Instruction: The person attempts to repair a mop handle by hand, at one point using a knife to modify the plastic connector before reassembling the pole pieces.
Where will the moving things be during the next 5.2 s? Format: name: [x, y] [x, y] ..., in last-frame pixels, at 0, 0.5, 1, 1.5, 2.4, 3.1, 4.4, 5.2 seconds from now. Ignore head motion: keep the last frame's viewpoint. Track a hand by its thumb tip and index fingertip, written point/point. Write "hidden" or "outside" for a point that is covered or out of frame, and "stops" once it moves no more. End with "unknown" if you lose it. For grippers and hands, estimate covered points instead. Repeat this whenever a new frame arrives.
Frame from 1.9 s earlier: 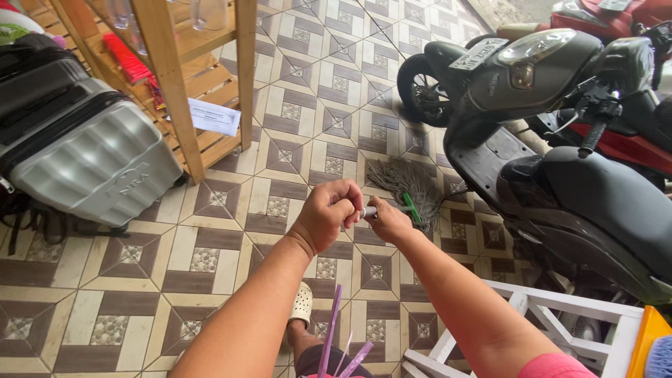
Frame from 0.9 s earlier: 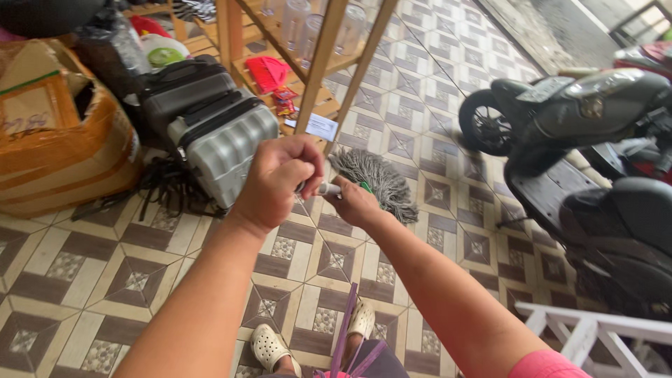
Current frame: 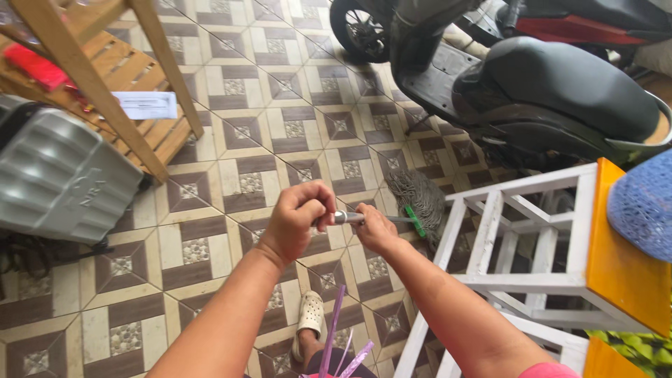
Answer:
gray string mop with silver handle and green clamp: [391, 218] [249, 179] [183, 165] [296, 172] [347, 343] outside outside outside
left hand: [319, 208]/[331, 210] outside outside [374, 171]/[365, 150] outside outside outside outside
right hand: [354, 221]/[357, 217] [148, 198]/[166, 192] [144, 204]/[151, 161] [304, 186]/[308, 171] outside outside outside outside

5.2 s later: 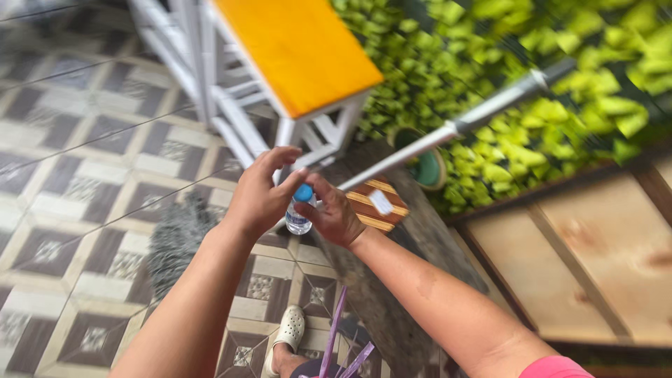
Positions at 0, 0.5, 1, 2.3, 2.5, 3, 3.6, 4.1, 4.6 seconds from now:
left hand: [304, 173]/[296, 152] outside unknown
right hand: [294, 205]/[297, 183] outside unknown

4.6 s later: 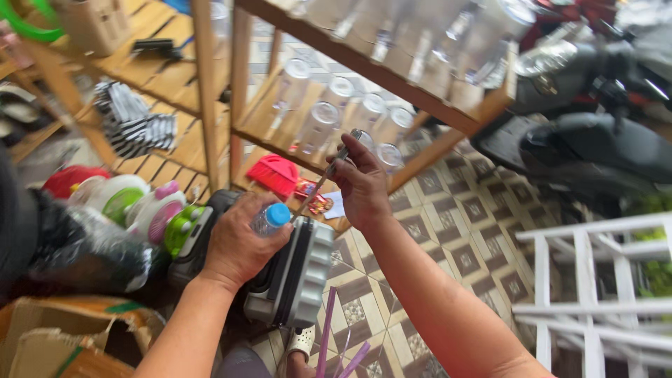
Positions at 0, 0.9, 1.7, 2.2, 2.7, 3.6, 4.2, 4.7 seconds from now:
small plastic water bottle with blue cap: [270, 220] outside outside outside outside outside stops
kitchen knife with dark handle: [323, 178] outside outside outside outside outside outside outside
left hand: [290, 225]/[275, 201] outside outside outside outside outside outside outside
right hand: [338, 165]/[347, 135] outside outside outside outside outside outside outside

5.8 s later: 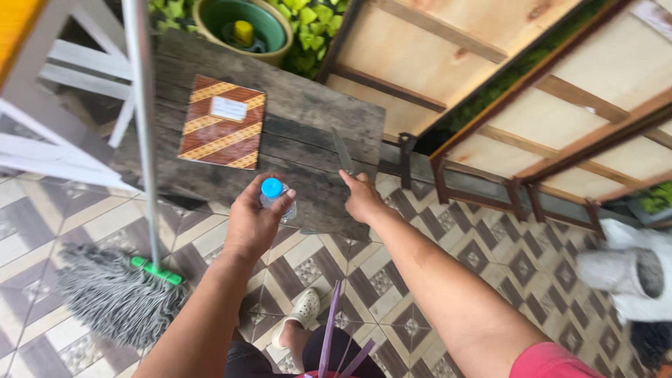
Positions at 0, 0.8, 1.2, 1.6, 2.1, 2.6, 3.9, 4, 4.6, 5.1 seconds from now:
gray string mop with silver handle and green clamp: [147, 152] [147, 152] [147, 152] [147, 152] [147, 152] [147, 152] [147, 152] [147, 152] [147, 152] [58, 163]
small plastic water bottle with blue cap: [277, 200] outside outside outside outside outside outside outside outside outside
kitchen knife with dark handle: [345, 160] [305, 187] stops
left hand: [292, 195]/[282, 181] outside/[51, 298] outside outside outside outside outside outside outside outside
right hand: [354, 200]/[341, 172] [100, 372]/[81, 289] outside outside outside outside outside outside [115, 128]/[121, 84] [50, 119]/[64, 117]

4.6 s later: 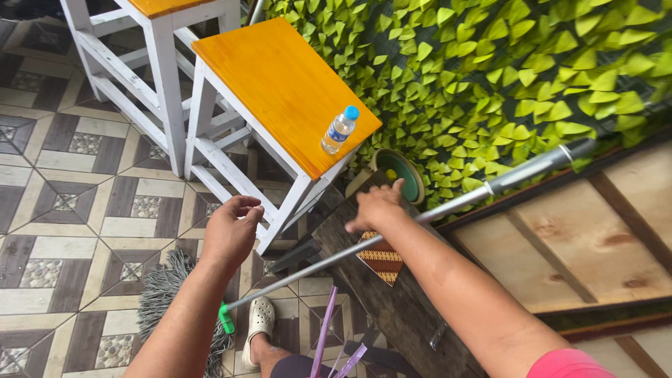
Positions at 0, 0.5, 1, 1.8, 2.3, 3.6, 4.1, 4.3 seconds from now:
gray string mop with silver handle and green clamp: [352, 250] [310, 232] outside outside outside outside outside outside
left hand: [260, 209]/[258, 204] [286, 233]/[265, 206] outside unknown
right hand: [351, 228]/[365, 204] [332, 210]/[334, 210] [190, 312]/[175, 266] outside outside outside outside outside

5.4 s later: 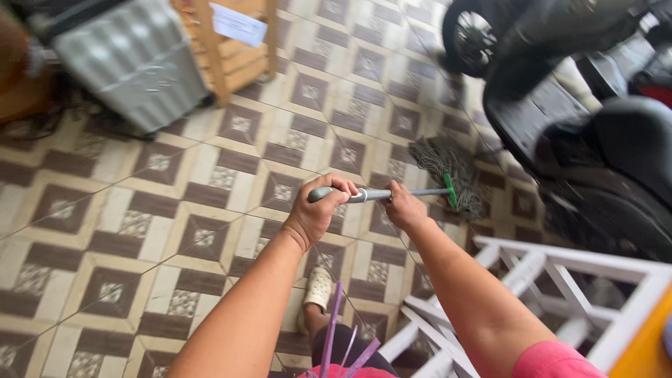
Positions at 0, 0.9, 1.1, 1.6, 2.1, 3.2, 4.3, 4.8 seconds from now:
gray string mop with silver handle and green clamp: [410, 192] [265, 196] [341, 212] [371, 227] [125, 277] [381, 278] [254, 304] [291, 313]
left hand: [342, 195]/[346, 197] [62, 184]/[77, 199] [229, 198]/[237, 207] [285, 210]/[291, 227] outside [300, 321]/[312, 334] [54, 317]/[83, 321] [142, 351]/[161, 363]
right hand: [379, 199]/[385, 193] [239, 196]/[250, 185] [313, 210]/[324, 201] [342, 222]/[351, 214] [143, 248]/[156, 226] [351, 262]/[362, 250] [253, 270]/[272, 255] [285, 275]/[296, 264]

